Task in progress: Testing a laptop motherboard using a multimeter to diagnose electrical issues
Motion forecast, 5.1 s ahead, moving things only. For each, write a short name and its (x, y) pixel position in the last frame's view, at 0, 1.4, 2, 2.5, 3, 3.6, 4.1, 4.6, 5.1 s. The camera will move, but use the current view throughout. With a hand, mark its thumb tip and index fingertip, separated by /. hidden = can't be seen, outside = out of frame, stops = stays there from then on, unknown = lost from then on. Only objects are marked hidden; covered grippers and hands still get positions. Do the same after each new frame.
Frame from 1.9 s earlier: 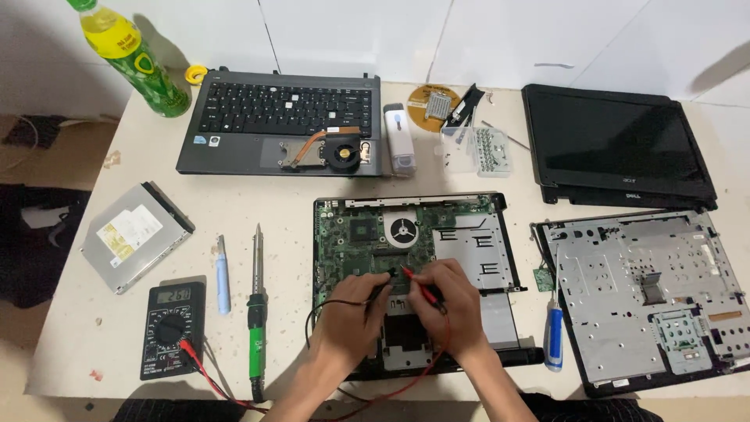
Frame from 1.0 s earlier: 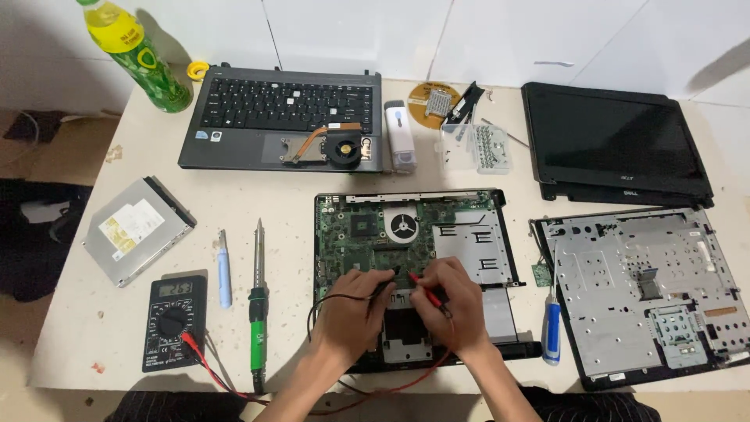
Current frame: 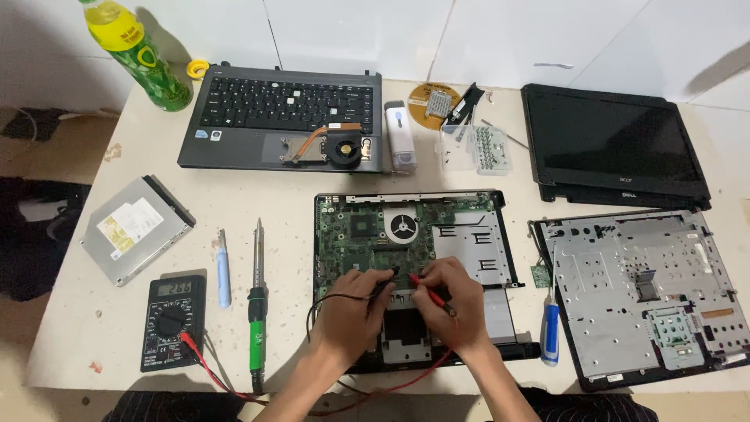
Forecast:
black multimeter probe: (380, 287) (367, 290) (364, 288) (375, 291) stops

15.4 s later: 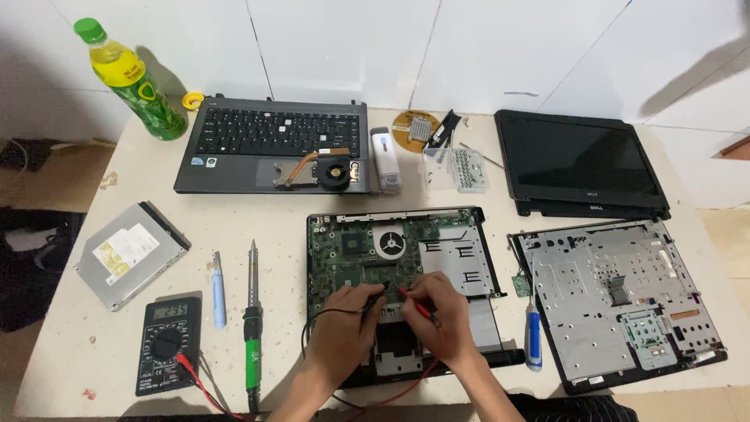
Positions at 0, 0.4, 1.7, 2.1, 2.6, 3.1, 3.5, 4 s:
red multimeter probe: (420, 307) (421, 307) (418, 302) (419, 303) (427, 297) stops
right hand: (411, 301)/(416, 301) (413, 299)/(416, 303) (407, 296)/(412, 297) (411, 296)/(414, 296) (417, 291)/(420, 288) stops

